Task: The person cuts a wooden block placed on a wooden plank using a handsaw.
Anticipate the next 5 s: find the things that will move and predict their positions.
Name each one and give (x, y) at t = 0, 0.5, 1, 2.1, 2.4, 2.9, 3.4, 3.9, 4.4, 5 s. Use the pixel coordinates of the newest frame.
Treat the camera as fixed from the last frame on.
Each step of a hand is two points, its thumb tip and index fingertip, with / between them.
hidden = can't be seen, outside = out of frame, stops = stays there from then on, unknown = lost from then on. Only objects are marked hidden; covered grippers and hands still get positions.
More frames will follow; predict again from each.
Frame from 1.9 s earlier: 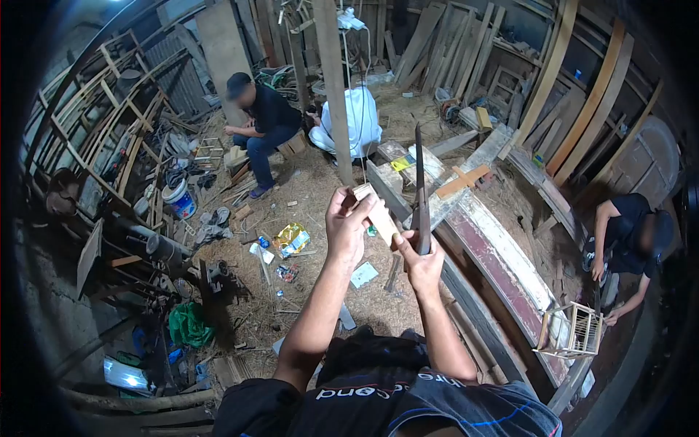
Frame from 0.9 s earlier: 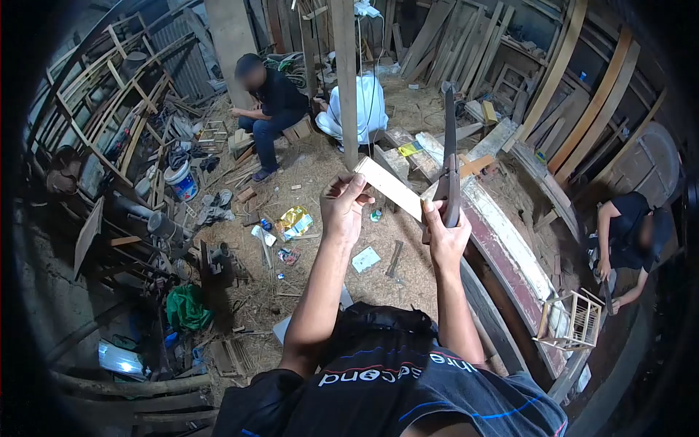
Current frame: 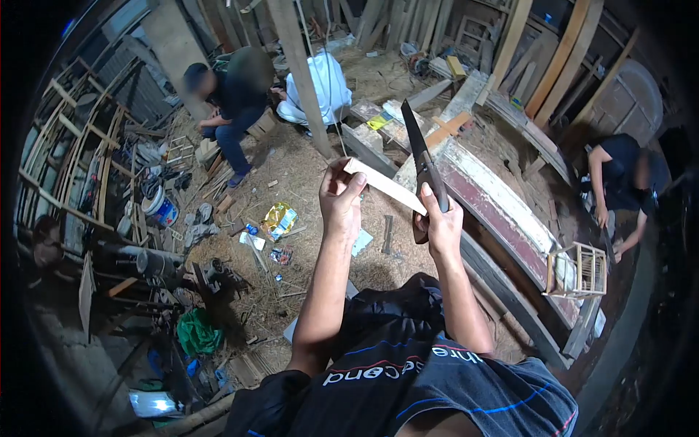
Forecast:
small pale wooden block: (387, 186) (419, 173) (417, 168) (407, 174) stops
handsaw with wooden handle: (424, 164) (462, 161) (466, 181) (427, 193) (427, 192) (425, 184) (427, 197) (425, 178) (430, 201) (429, 199)
left hand: (361, 175)/(347, 157) (396, 167)/(391, 163) (422, 169)/(425, 165) (418, 179)/(420, 172) (418, 179)/(420, 174) (418, 180)/(421, 175) (417, 178)/(420, 174) stops
right hand: (425, 186)/(421, 198) (447, 181)/(450, 183) (457, 197)/(457, 208) (432, 211)/(428, 222) (430, 208)/(426, 218) (426, 202)/(424, 210) (430, 209)/(427, 218) (430, 195)/(427, 206) (438, 219)/(437, 231) (436, 218)/(436, 230)

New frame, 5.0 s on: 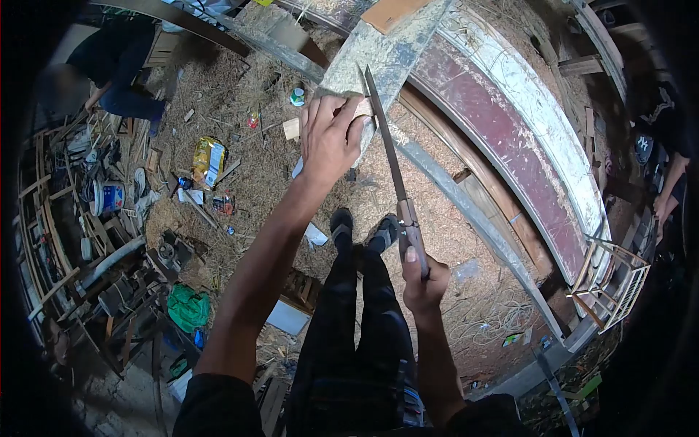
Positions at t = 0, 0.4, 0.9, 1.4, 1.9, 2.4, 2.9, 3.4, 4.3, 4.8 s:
handsaw with wooden handle: (398, 181) (404, 185) (391, 151) (388, 136) (383, 123) (387, 138) (393, 151) (393, 173) (409, 180) (435, 191)
right hand: (409, 252)/(409, 276) (414, 264)/(410, 283) (399, 220)/(394, 243) (394, 201)/(394, 227) (391, 187)/(389, 213) (395, 204)/(391, 228) (406, 218)/(406, 248) (399, 239)/(396, 264) (437, 232)/(432, 264) (424, 259)/(422, 275)

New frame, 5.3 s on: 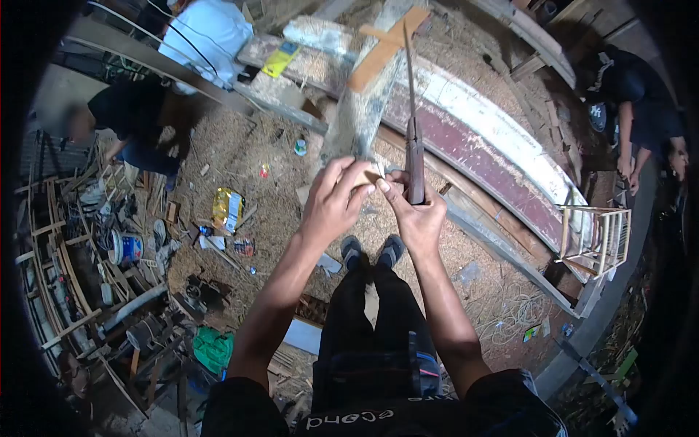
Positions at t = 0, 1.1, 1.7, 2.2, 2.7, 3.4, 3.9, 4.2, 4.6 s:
small pale wooden block: (352, 178) hidden (257, 239) (338, 164) (336, 156) stops
handsaw with wooden handle: (414, 126) hidden (440, 269) (386, 185) (379, 174) (371, 154) (384, 187) (374, 162) (385, 189)

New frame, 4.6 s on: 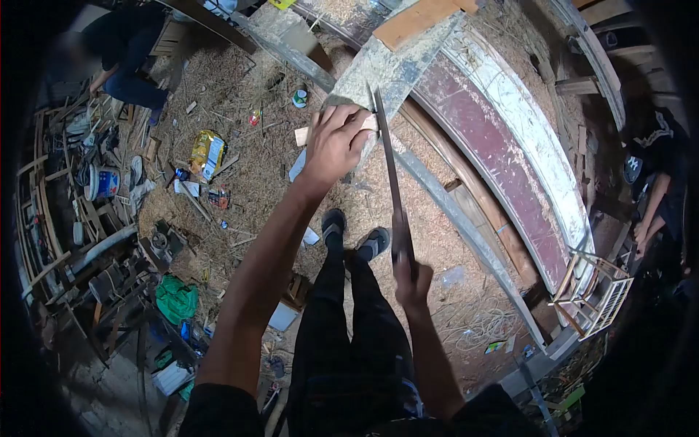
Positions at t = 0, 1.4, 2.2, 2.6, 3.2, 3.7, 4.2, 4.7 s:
handsaw with wooden handle: (394, 192) (393, 197) (392, 186) (394, 193) (397, 187) (399, 185) (387, 129) (394, 174)
left hand: (368, 134)/(369, 114) (351, 72)/(330, 72) (353, 74)/(337, 82) (352, 73)/(331, 75) (347, 72)/(333, 90) (351, 73)/(337, 95) stops
right hand: (400, 239)/(395, 233) (399, 253)/(393, 275) (390, 246)/(392, 225) (400, 249)/(394, 273) (404, 246)/(400, 270) (409, 243)/(407, 271) (396, 191)/(389, 192) (396, 239)/(396, 218)

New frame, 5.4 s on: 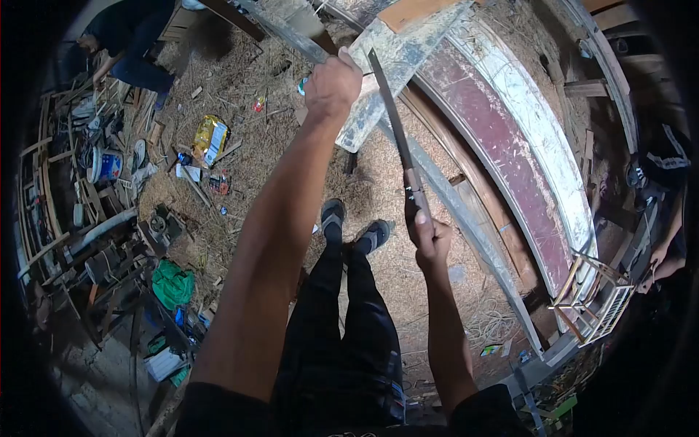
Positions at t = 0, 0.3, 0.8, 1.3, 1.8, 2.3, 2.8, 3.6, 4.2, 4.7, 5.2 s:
small pale wooden block: (336, 97) (344, 107) (355, 108) (355, 98) stops
handsaw with wooden handle: (406, 158) (397, 204) (411, 190) (400, 169) (401, 159) (403, 132) (403, 150) (401, 156) (399, 170) (401, 174) (496, 186)
left hand: (344, 53)/(337, 73) (359, 61)/(338, 60) (379, 54)/(356, 33) (386, 57)/(365, 31) (380, 53)/(351, 39) (376, 55)/(350, 39) (376, 54)/(351, 38) (377, 57)/(349, 41) (376, 55)/(350, 38) stops
right hand: (418, 215)/(419, 243) (395, 263)/(387, 278) (401, 252)/(392, 271) (390, 232)/(385, 256) (391, 220)/(385, 247) (396, 202)/(388, 226) (400, 209)/(388, 219) (397, 199)/(396, 192) (395, 224)/(387, 220) (403, 234)/(385, 258) (461, 279)/(443, 275)

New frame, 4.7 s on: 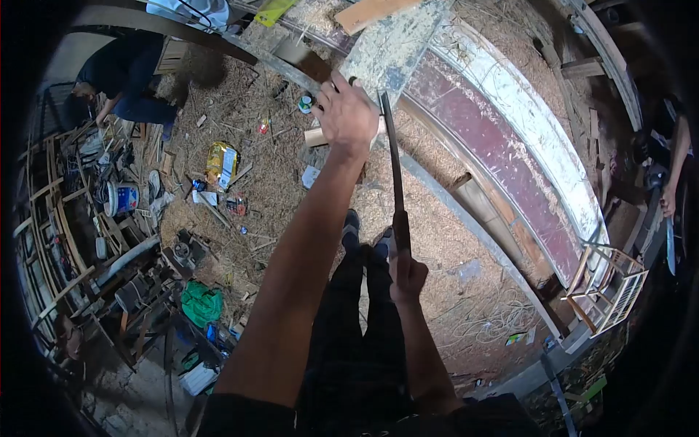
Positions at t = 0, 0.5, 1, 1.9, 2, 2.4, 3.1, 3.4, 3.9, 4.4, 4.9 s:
handsaw with wooden handle: (398, 197) (481, 207) (404, 185) (391, 198) (392, 171) (393, 149) (393, 147) (391, 208) (399, 178) (394, 171) (375, 204)
left hand: (357, 88)/(333, 75) (361, 84)/(336, 71) (368, 94)/(346, 68) (365, 93)/(349, 68) (365, 93)/(348, 68) (365, 92)/(346, 69) (364, 93)/(347, 66) (364, 94)/(347, 67) (364, 93)/(348, 70) (367, 91)/(346, 64) (368, 96)/(342, 74)
right hand: (404, 253)/(390, 274) (450, 296)/(437, 291) (394, 247)/(393, 261) (381, 256)/(378, 262) (382, 237)/(380, 243) (384, 212)/(386, 228) (384, 223)/(387, 242) (381, 268)/(380, 278) (393, 239)/(393, 247) (390, 236)/(386, 241) (349, 254)/(346, 264)

